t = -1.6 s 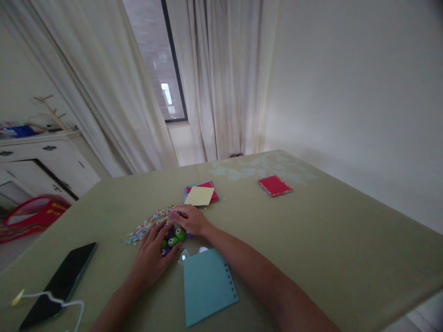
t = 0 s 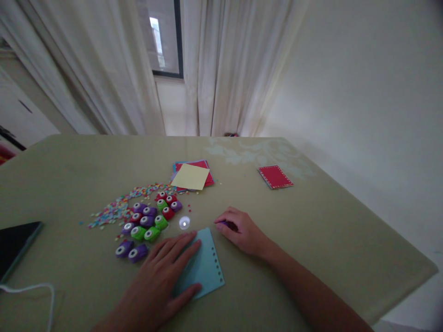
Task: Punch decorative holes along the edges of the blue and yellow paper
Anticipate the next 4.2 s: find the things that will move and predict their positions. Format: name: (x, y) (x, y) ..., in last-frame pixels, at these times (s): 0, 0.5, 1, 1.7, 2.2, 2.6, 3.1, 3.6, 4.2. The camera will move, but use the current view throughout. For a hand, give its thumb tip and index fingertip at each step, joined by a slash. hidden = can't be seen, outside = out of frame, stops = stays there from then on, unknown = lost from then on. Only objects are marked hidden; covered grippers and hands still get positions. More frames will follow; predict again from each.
purple craft punch: (223, 224) (218, 226) (219, 228) (216, 229) (213, 231) (211, 233) (212, 235) stops
right hand: (216, 225)/(214, 226) (214, 225)/(212, 222) (216, 225)/(212, 223) (211, 231)/(211, 228) (210, 235)/(209, 230) (209, 236)/(207, 232) (209, 232)/(211, 231) stops

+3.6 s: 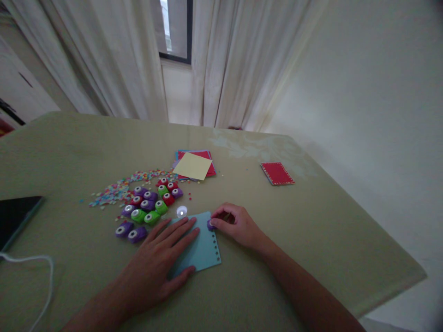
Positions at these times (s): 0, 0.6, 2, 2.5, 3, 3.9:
purple craft punch: (211, 224) (212, 225) (225, 193) (228, 180) stops
purple craft punch: (177, 193) (177, 193) (177, 193) (196, 202) (215, 212) (215, 215)
right hand: (209, 222)/(211, 220) (210, 219)/(213, 218) (224, 187)/(225, 193) (187, 196)/(181, 194) (217, 217)/(212, 208) (215, 223)/(212, 212)

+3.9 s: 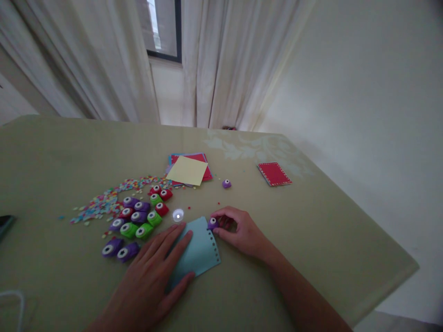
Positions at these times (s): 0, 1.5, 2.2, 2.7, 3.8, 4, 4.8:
purple craft punch: (213, 223) (210, 227) (211, 226) (211, 226) (220, 181) stops
red craft punch: (162, 209) (162, 209) (162, 209) (162, 209) (162, 209) (162, 209) (215, 221)
right hand: (214, 231)/(210, 219) (212, 231)/(208, 224) (204, 224)/(219, 227) (202, 228)/(220, 231) (216, 193)/(218, 204) (183, 211)/(181, 206) (213, 225)/(211, 223)

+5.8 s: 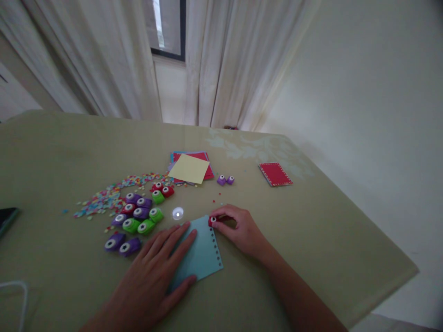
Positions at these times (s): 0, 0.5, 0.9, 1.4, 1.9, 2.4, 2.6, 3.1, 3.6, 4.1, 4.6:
light blue paper sheet: (195, 252) (195, 251) (194, 251) (194, 251) (193, 251) (193, 252) (193, 252) (194, 251) (192, 251) (190, 249) (181, 276)
red craft punch: (213, 221) (212, 221) (212, 221) (211, 221) (212, 221) (212, 222) (212, 221) (213, 221) (211, 220) (228, 186) (228, 186)
left hand: (192, 270)/(197, 232) (193, 272)/(198, 234) (191, 272)/(198, 236) (192, 271)/(198, 235) (191, 271)/(199, 235) (193, 271)/(199, 235) (193, 270)/(199, 235) (194, 269)/(199, 235) (193, 267)/(198, 235) (184, 264)/(198, 237) (192, 275)/(197, 240)
right hand: (211, 224)/(208, 220) (211, 221)/(208, 218) (212, 221)/(208, 219) (212, 221)/(208, 219) (213, 213)/(218, 216) (206, 220)/(221, 220) (207, 220)/(222, 221) (204, 221)/(224, 221) (204, 223)/(226, 220) (228, 191)/(230, 200) (216, 210)/(214, 216)

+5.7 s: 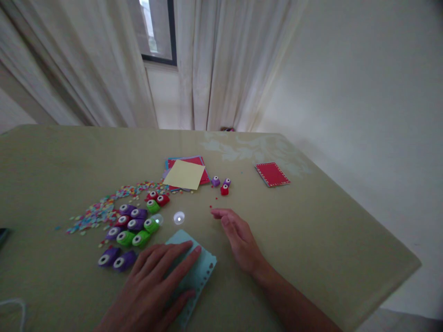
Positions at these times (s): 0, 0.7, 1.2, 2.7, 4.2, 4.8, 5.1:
light blue paper sheet: (181, 273) (179, 272) (177, 267) (175, 254) (178, 250) stops
green craft punch: (152, 224) (192, 227) (219, 228) (206, 250) (205, 252) stops
left hand: (183, 282)/(198, 253) (181, 295)/(204, 262) (186, 280)/(196, 248) (183, 273)/(191, 239) (182, 268)/(191, 242) stops
right hand: (223, 215)/(211, 214) (140, 233)/(138, 225) (223, 233)/(214, 227) (206, 258)/(201, 248) stops

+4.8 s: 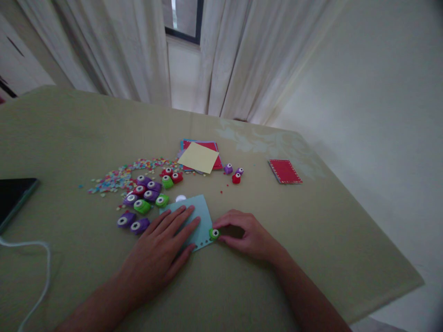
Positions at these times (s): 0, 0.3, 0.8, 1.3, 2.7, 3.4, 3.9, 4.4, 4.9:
light blue paper sheet: (188, 226) (188, 226) (188, 226) (188, 226) (189, 225) (192, 240) (192, 229) (182, 234) (179, 233)
green craft punch: (215, 234) (215, 234) (215, 235) (215, 233) (232, 218) (234, 186) stops
green craft punch: (162, 200) (162, 200) (162, 200) (162, 200) (162, 200) (171, 205) (220, 211) (217, 217) (212, 221)
left hand: (191, 243)/(201, 220) (191, 243)/(201, 220) (190, 242)/(201, 220) (192, 242)/(201, 220) (192, 241)/(201, 221) (191, 251)/(203, 227) (191, 241)/(197, 214) (195, 248)/(199, 216) (194, 242)/(195, 213)
right hand: (218, 238)/(211, 230) (218, 239)/(212, 231) (217, 243)/(212, 230) (211, 242)/(225, 230) (226, 219)/(240, 222) (170, 202)/(164, 202) (219, 219)/(215, 208) (216, 225)/(213, 214) (211, 230)/(209, 218)

